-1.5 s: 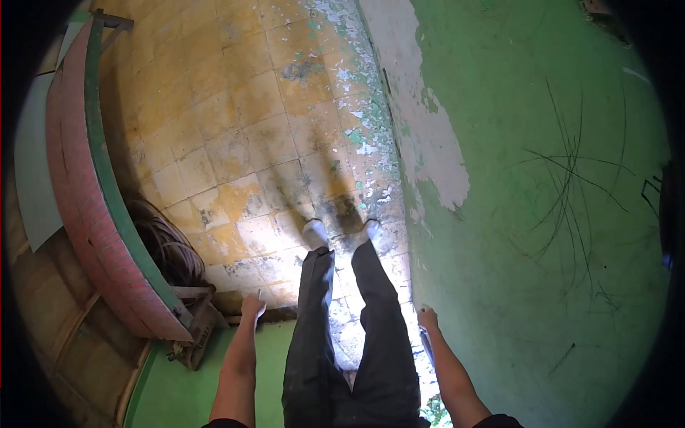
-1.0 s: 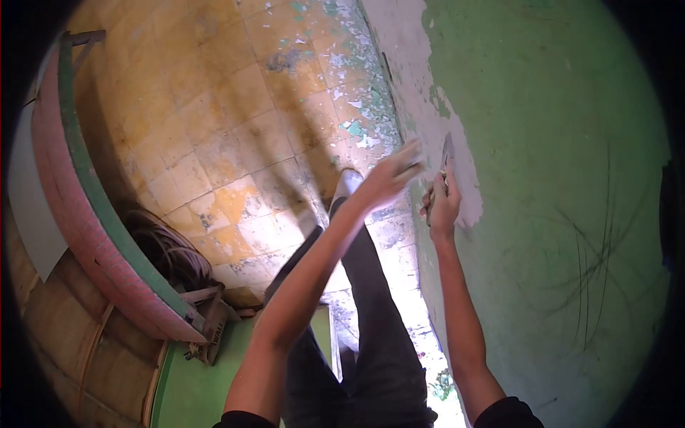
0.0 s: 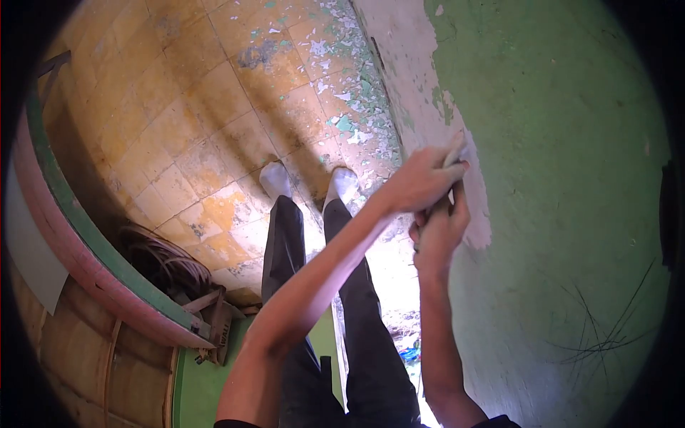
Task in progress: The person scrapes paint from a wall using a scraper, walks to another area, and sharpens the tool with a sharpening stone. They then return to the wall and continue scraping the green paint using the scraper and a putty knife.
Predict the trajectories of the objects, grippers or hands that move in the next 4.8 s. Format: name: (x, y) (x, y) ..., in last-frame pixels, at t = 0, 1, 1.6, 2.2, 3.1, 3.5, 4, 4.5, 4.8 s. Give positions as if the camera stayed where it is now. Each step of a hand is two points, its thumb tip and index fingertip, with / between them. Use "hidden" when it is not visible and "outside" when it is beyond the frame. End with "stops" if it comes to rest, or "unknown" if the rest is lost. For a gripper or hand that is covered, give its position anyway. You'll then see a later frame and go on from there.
green-handled paint scraper: (451, 189) (429, 141) (428, 143) (445, 165) (437, 150) (431, 142) (417, 133) (425, 152) (421, 148)
folded piece of sandpaper: (454, 156) (430, 117) (432, 115) (451, 139) (439, 128) (431, 117) (414, 112) (423, 135) (367, 119)
left hand: (464, 166)/(451, 176) (440, 127)/(434, 135) (441, 127)/(434, 131) (457, 147)/(448, 104) (450, 137)/(441, 136) (444, 121)/(433, 131) (428, 120)/(422, 123) (438, 135)/(432, 143) (377, 121)/(378, 110)
right hand: (439, 185)/(445, 166) (422, 143)/(422, 129) (415, 142)/(416, 129) (431, 155)/(432, 140) (424, 139)/(422, 126) (419, 138)/(419, 123) (412, 140)/(420, 126) (413, 149)/(420, 135) (411, 144)/(415, 129)

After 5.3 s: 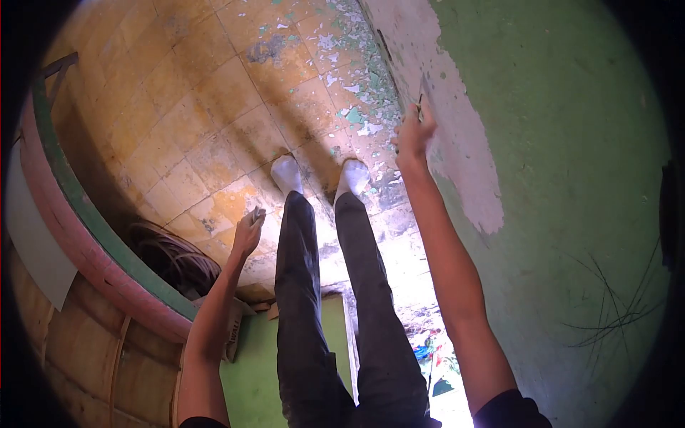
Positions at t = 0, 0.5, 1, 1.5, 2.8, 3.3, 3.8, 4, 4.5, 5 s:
green-handled paint scraper: (420, 105) (431, 118) (409, 83) (393, 269) hidden (357, 248) (362, 252) (365, 255) (361, 253) (424, 256)
folded piece of sandpaper: (256, 216) (253, 234) (245, 253) (259, 278) (451, 91) (478, 122) (449, 70) (485, 202) (456, 126) (455, 134)
left hand: (264, 213)/(262, 215) (259, 231)/(253, 235) (251, 252)/(241, 256) (257, 263)/(255, 268) (446, 82)/(448, 88) (472, 117)/(473, 121) (460, 89)/(462, 95) (484, 186)/(484, 186) (453, 122)/(453, 127) (451, 132)/(451, 138)
right hand: (413, 107)/(420, 98) (417, 120)/(423, 110) (398, 87)/(405, 79) (385, 281)/(387, 254) (362, 265)/(362, 258) (360, 267)/(361, 259) (358, 270)/(362, 253) (362, 263)/(365, 245) (361, 274)/(358, 260) (415, 253)/(411, 243)

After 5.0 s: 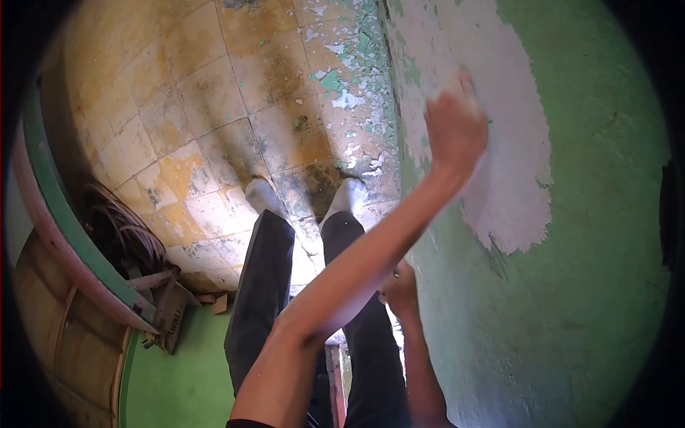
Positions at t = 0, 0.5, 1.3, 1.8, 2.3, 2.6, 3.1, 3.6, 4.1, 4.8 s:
green-handled paint scraper: (395, 273) (442, 297) (454, 295) (445, 278) (443, 261) (446, 259) (440, 230) (453, 164) (446, 196) (368, 276)
folded piece of sandpaper: (471, 88) (454, 187) (445, 254) (444, 251) (446, 233) (448, 234) (438, 201) (380, 246) (330, 246) (374, 292)
left hand: (467, 81)/(464, 95) (450, 174)/(447, 181) (453, 263)/(451, 246) (456, 255)/(457, 223) (454, 237)/(454, 204) (456, 242)/(457, 205) (445, 208)/(447, 181) (384, 251)/(395, 234) (335, 254)/(343, 250) (374, 269)/(386, 249)
right hand: (383, 267)/(380, 253) (435, 302)/(445, 277) (445, 305)/(459, 274) (438, 276)/(444, 254) (431, 257)/(437, 235) (436, 259)/(443, 234) (426, 234)/(439, 207) (461, 177)/(467, 167) (434, 171)/(430, 163) (373, 307)/(372, 286)

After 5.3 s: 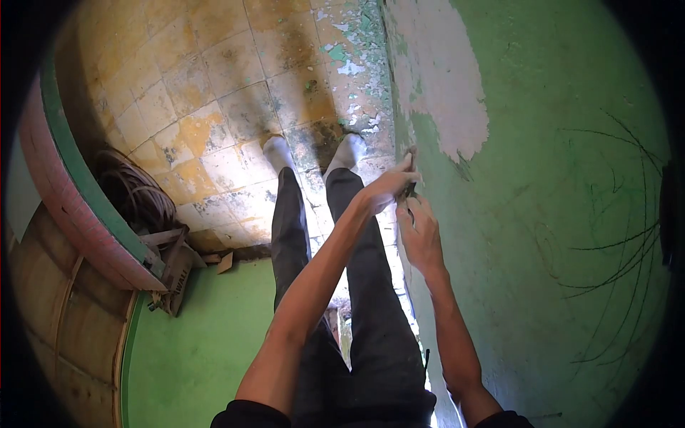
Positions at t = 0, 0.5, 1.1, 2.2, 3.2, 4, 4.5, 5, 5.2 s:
green-handled paint scraper: (408, 185) (424, 177) (413, 167) (421, 165) (407, 150) (395, 124) (391, 109) (405, 112) (418, 130)
folded piece of sandpaper: (412, 205) (446, 201) (437, 205) (436, 207) (434, 205) (432, 207) stops
left hand: (420, 175)/(410, 154) (436, 169)/(432, 140) (429, 171)/(432, 141) (423, 162)/(429, 128) (415, 144)/(416, 122) (399, 119)/(402, 102) (397, 107)/(397, 89) (409, 111)/(408, 92) (417, 121)/(416, 92)
right hand: (404, 207)/(405, 200) (442, 205)/(440, 189) (434, 207)/(432, 200) (433, 207)/(432, 201) (432, 205)/(429, 200) (430, 207)/(426, 206) (425, 208)/(422, 205) stops

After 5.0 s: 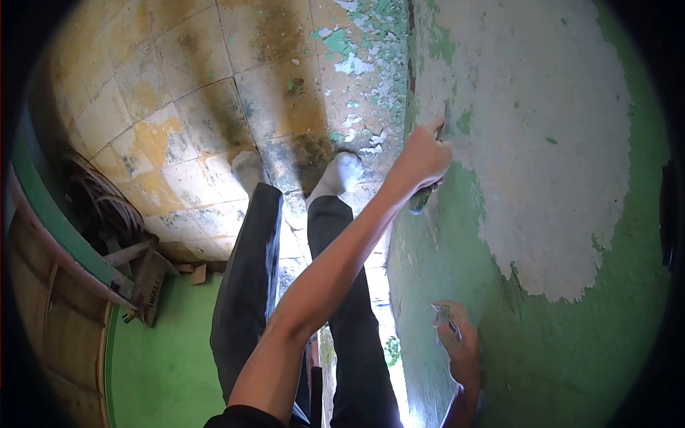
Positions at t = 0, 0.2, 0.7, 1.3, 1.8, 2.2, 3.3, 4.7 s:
green-handled paint scraper: (435, 156) (455, 202) (437, 162) (448, 205) (432, 124) (425, 116) (430, 96) (245, 168)
folded piece of sandpaper: (444, 320) (443, 319) (439, 317) (435, 327) (421, 335) (422, 333) (426, 335) (399, 341)
left hand: (442, 159)/(443, 122) (456, 186)/(463, 136) (443, 160)/(453, 107) (449, 197)/(464, 143) (445, 125)/(454, 85) (441, 110)/(450, 80) (457, 77)/(450, 58) (256, 165)/(261, 124)
right hand: (438, 329)/(436, 311) (439, 328)/(436, 310) (435, 327)/(432, 311) (426, 333)/(435, 321) (417, 343)/(429, 330) (415, 341)/(425, 328) (416, 345)/(426, 331) (397, 341)/(405, 334)

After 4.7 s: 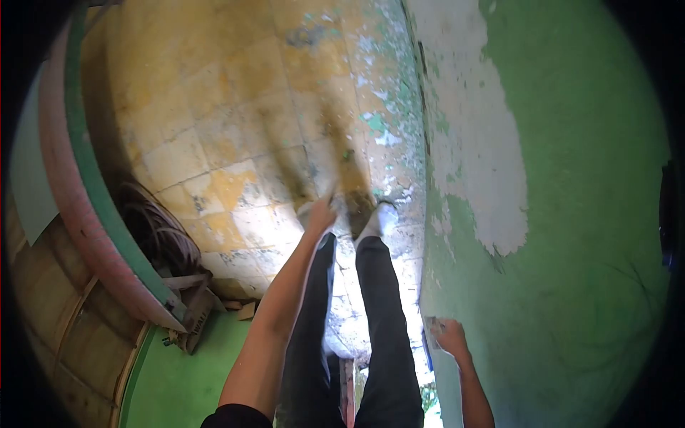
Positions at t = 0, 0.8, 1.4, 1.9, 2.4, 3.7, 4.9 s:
green-handled paint scraper: (326, 208) (142, 350) (23, 201) hidden hidden hidden hidden
folded piece of sandpaper: (433, 330) (391, 390) (450, 378) (169, 307) (379, 115) (487, 236) (514, 189)
left hand: (334, 206)/(336, 180) (139, 350)/(126, 315) (21, 201)/(32, 152) unknown
right hand: (431, 329)/(437, 324) (382, 389)/(391, 385) (449, 381)/(443, 357) (190, 318)/(186, 303) (385, 122)/(385, 118) (478, 221)/(486, 244) (496, 169)/(507, 204)

